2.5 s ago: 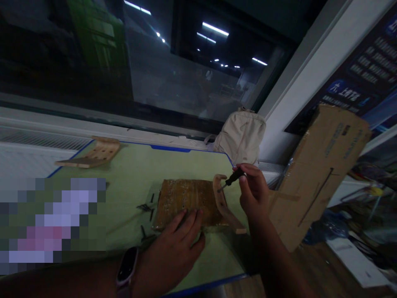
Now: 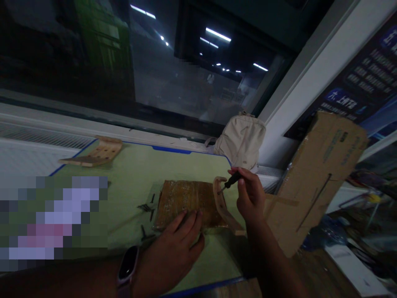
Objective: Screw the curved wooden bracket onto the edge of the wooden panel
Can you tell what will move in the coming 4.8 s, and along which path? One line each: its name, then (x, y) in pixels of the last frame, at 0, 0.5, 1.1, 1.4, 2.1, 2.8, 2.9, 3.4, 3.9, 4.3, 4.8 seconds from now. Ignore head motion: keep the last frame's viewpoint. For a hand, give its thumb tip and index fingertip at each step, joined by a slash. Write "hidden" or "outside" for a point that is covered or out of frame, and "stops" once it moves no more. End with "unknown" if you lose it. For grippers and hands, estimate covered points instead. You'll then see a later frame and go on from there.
right hand: (240, 181)/(238, 172) (237, 182)/(238, 174) (238, 179)/(240, 173) (237, 179)/(246, 177) (234, 182)/(239, 175) (233, 180)/(240, 174) (234, 182)/(236, 173) (234, 180)/(239, 171) (234, 180)/(246, 172) (236, 176)/(243, 170) (234, 179)/(237, 172)

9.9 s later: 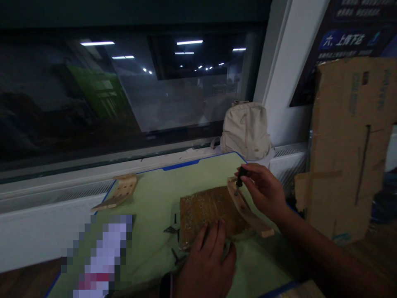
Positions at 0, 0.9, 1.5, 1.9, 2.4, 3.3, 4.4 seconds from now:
right hand: (242, 177)/(241, 168) (242, 179)/(241, 170) (244, 173)/(250, 165) (244, 177)/(245, 169) (244, 176)/(242, 164) (246, 177)/(247, 171) (242, 180)/(242, 171)

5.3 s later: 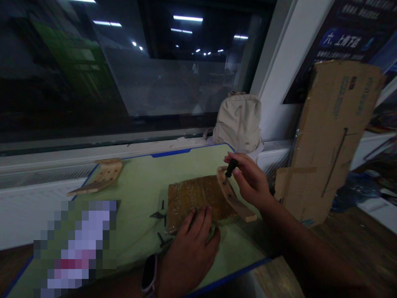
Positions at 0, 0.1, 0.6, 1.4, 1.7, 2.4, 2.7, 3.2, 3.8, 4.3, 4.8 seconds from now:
right hand: (233, 170)/(229, 156) (232, 169)/(229, 154) (232, 170)/(229, 159) (234, 166)/(237, 157) (232, 168)/(231, 158) (236, 164)/(233, 151) (234, 165)/(238, 150) (231, 169)/(231, 157) (233, 166)/(238, 158) stops

